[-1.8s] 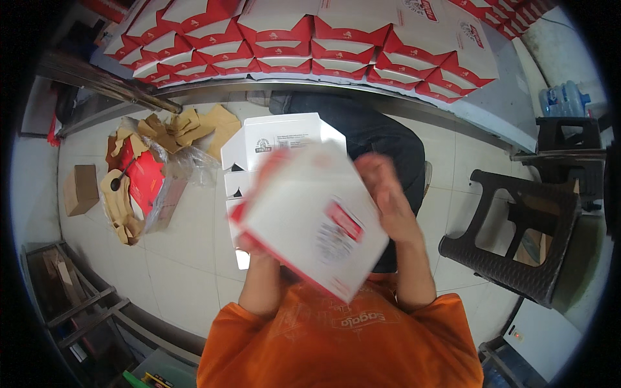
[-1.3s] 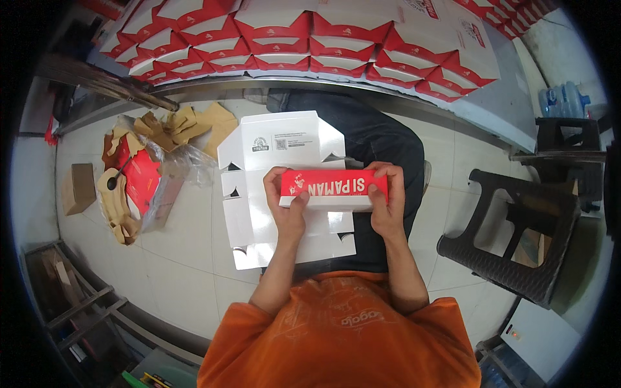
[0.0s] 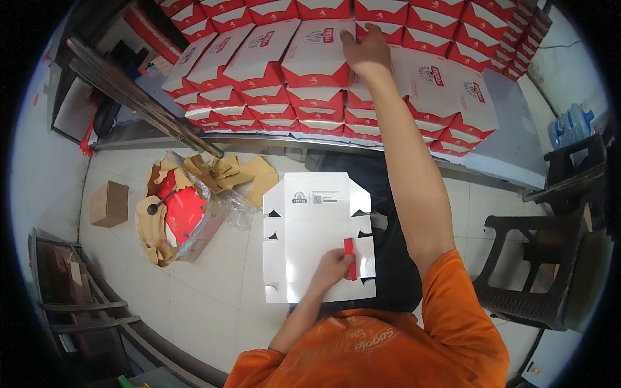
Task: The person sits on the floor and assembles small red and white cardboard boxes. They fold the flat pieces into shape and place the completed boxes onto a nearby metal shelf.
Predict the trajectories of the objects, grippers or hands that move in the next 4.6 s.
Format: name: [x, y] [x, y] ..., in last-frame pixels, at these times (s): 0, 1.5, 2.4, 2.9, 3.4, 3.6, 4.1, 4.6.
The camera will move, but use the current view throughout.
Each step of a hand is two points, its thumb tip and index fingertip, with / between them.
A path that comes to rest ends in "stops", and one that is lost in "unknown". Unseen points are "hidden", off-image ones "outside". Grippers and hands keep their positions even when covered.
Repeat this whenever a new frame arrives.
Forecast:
red and white cardboard box: [320, 238] [336, 274] [336, 262] [351, 273] [329, 259] [320, 223] [339, 255] [346, 242]
left hand: [348, 255]/[348, 261] [319, 280]/[304, 285] [343, 285]/[339, 280] [340, 290]/[337, 295] [338, 280]/[345, 275] [305, 234]/[311, 222] [345, 250]/[350, 243] [364, 248]/[357, 232]
right hand: [345, 35]/[370, 28] [348, 293]/[342, 263] [366, 298]/[370, 270] [353, 297]/[347, 281] [349, 275]/[359, 256] [344, 286]/[346, 264] [358, 268]/[366, 249] [377, 266]/[366, 232]

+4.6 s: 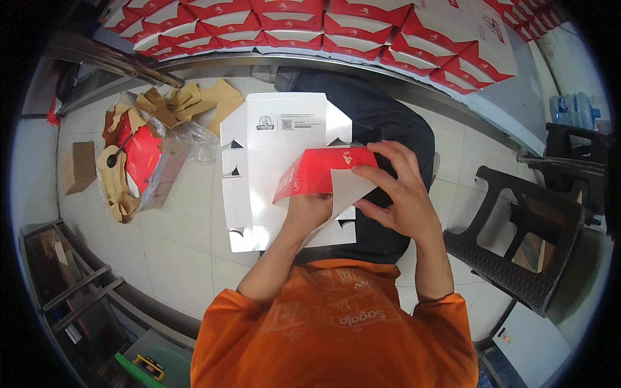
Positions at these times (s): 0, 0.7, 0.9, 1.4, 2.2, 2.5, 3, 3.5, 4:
red and white cardboard box: [325, 179] [325, 224] [322, 218] [333, 221] [338, 190] [340, 178] outside outside hidden
left hand: [347, 188]/[340, 166] [306, 230]/[324, 156] [320, 240]/[319, 150] [331, 247]/[325, 167] [268, 207]/[273, 146] [302, 175]/[295, 146] [370, 191]/[346, 153] [340, 192]/[321, 165] [302, 195]/[295, 183]
right hand: [362, 213]/[352, 169] [363, 181]/[350, 163] [363, 216]/[353, 177] [376, 215]/[368, 187] [372, 190]/[372, 165] [375, 180]/[381, 158] outside/[460, 15] [467, 53]/[461, 58] [334, 188]/[357, 178]

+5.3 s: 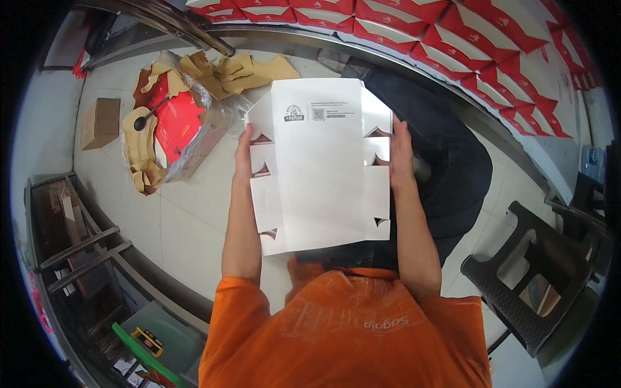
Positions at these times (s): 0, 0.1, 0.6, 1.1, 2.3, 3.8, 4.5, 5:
red and white cardboard box: hidden hidden hidden hidden [388, 184] [390, 237] [402, 228] [391, 226]
stack of flat white box blanks: [320, 167] [317, 168] [332, 165] [325, 157] [433, 178] stops
left hand: [240, 124]/[261, 120] [249, 128]/[257, 125] [280, 127]/[268, 121] [297, 207]/[273, 186] [402, 219]/[407, 205] [380, 258]/[373, 257] [377, 254]/[378, 256] [378, 278]/[386, 272]
right hand: [397, 126]/[387, 120] [368, 129]/[384, 112] [409, 137]/[387, 139] [354, 193]/[372, 170] [462, 239]/[458, 240] [391, 275]/[403, 224] [429, 261]/[440, 252] [397, 284]/[406, 270]

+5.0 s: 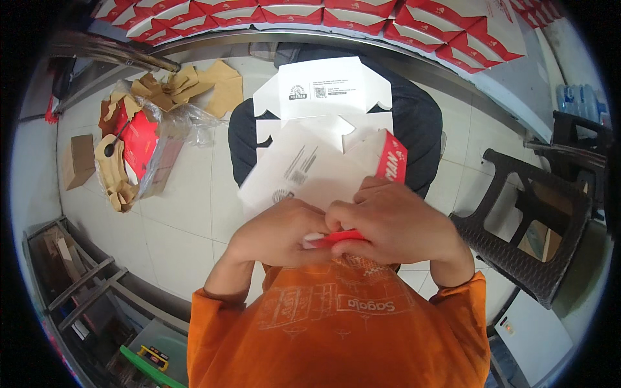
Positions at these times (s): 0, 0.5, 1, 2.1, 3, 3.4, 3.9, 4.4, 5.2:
red and white cardboard box: [325, 184] [321, 188] [312, 181] [318, 201] [297, 189] [341, 165] [337, 158] outside [451, 9]
left hand: [328, 243]/[335, 236] [332, 231]/[340, 221] [316, 174]/[313, 147] [272, 232]/[305, 142] [244, 231]/[279, 125] [304, 169]/[268, 118] [292, 153]/[282, 128] [396, 169]/[373, 130] [353, 158]/[354, 145]
right hand: [344, 244]/[351, 227] [339, 223]/[352, 201] [343, 214]/[349, 182] [353, 169]/[350, 135] [350, 179]/[349, 135] [385, 158]/[388, 135] [376, 175]/[386, 144] [528, 24]/[520, 36] [402, 197]/[410, 184]

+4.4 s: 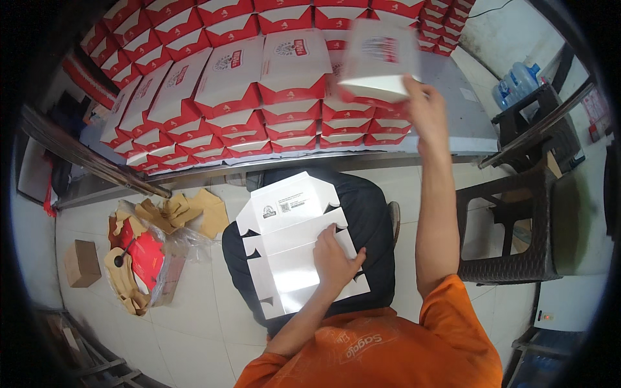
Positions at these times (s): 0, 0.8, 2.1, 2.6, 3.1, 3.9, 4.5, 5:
red and white cardboard box: [378, 63] [343, 115] stops
red and white cardboard box: hidden [289, 238] [306, 261] [292, 277] [289, 280] [280, 259] [283, 263] [299, 254]
left hand: [359, 248]/[330, 225] [309, 252]/[309, 243] [278, 309]/[279, 297] [307, 304]/[307, 300] [309, 307]/[311, 299] [267, 258]/[272, 246] [276, 252]/[278, 241] [305, 246]/[301, 233]
right hand: [409, 79]/[413, 90] [357, 267]/[357, 256] [347, 280]/[332, 233] [333, 311]/[334, 296] [311, 295]/[310, 277] [313, 297]/[304, 260] [316, 281]/[309, 269] [335, 247]/[324, 225]

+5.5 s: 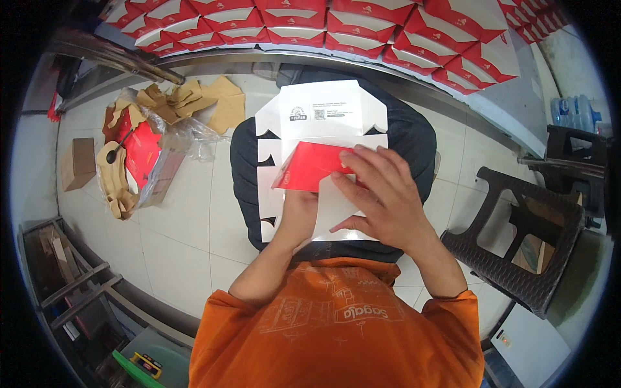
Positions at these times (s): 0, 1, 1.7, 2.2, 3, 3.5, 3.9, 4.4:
red and white cardboard box: [325, 179] [327, 221] [357, 183] [562, 87] [519, 62] stops
red and white cardboard box: hidden hidden hidden hidden [330, 147] [349, 199] [336, 207] [348, 207]
left hand: [338, 190]/[335, 160] [324, 253]/[323, 158] [315, 176]/[302, 151] [389, 187]/[364, 144] [371, 189]/[366, 169] [329, 217]/[326, 222] [321, 216]/[311, 222] [341, 260]/[347, 240]
right hand: [339, 238]/[330, 172] [363, 232]/[343, 190] [382, 187]/[392, 160] [546, 107]/[532, 101] [382, 212]/[389, 199] [378, 196]/[385, 171] [354, 238]/[353, 194] [362, 259]/[368, 204]

